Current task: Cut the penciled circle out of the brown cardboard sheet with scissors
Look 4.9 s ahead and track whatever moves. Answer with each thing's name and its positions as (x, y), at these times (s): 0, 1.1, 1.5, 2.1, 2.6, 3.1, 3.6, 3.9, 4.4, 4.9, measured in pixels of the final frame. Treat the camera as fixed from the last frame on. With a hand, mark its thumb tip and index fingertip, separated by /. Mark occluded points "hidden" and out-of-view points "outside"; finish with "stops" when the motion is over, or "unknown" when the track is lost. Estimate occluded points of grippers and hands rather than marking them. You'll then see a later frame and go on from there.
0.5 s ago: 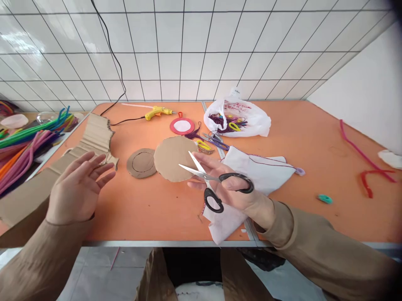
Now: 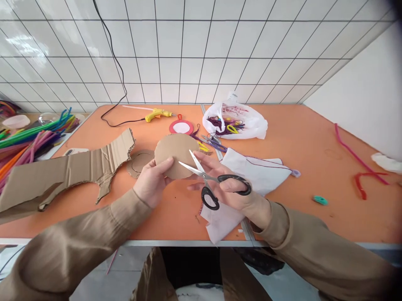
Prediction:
brown cardboard circle: (176, 156) (158, 146) (142, 125) (120, 113) (176, 147) (189, 157) (181, 155) (182, 156) (186, 164) (186, 163)
black-handled scissors: (210, 179) (211, 165) (212, 165) (213, 164) (229, 147) (224, 147) (220, 153) (223, 148) stops
large brown cardboard sheet: (68, 174) (73, 169) (65, 172) (61, 168) (76, 161) stops
left hand: (175, 155)/(177, 153) (156, 144)/(151, 142) (141, 126)/(132, 124) (120, 113)/(112, 112) (176, 142)/(173, 141) (187, 155)/(183, 152) (167, 146)/(182, 154) (175, 158)/(177, 145) (186, 165)/(186, 163) (186, 167)/(185, 163)
right hand: (217, 185)/(189, 154) (211, 160)/(197, 174) (212, 160)/(196, 175) (212, 160)/(195, 174) (217, 165)/(211, 142) (210, 161)/(212, 157) (203, 159)/(204, 157) (206, 158)/(206, 148) (205, 163)/(208, 157) (206, 162)/(211, 158)

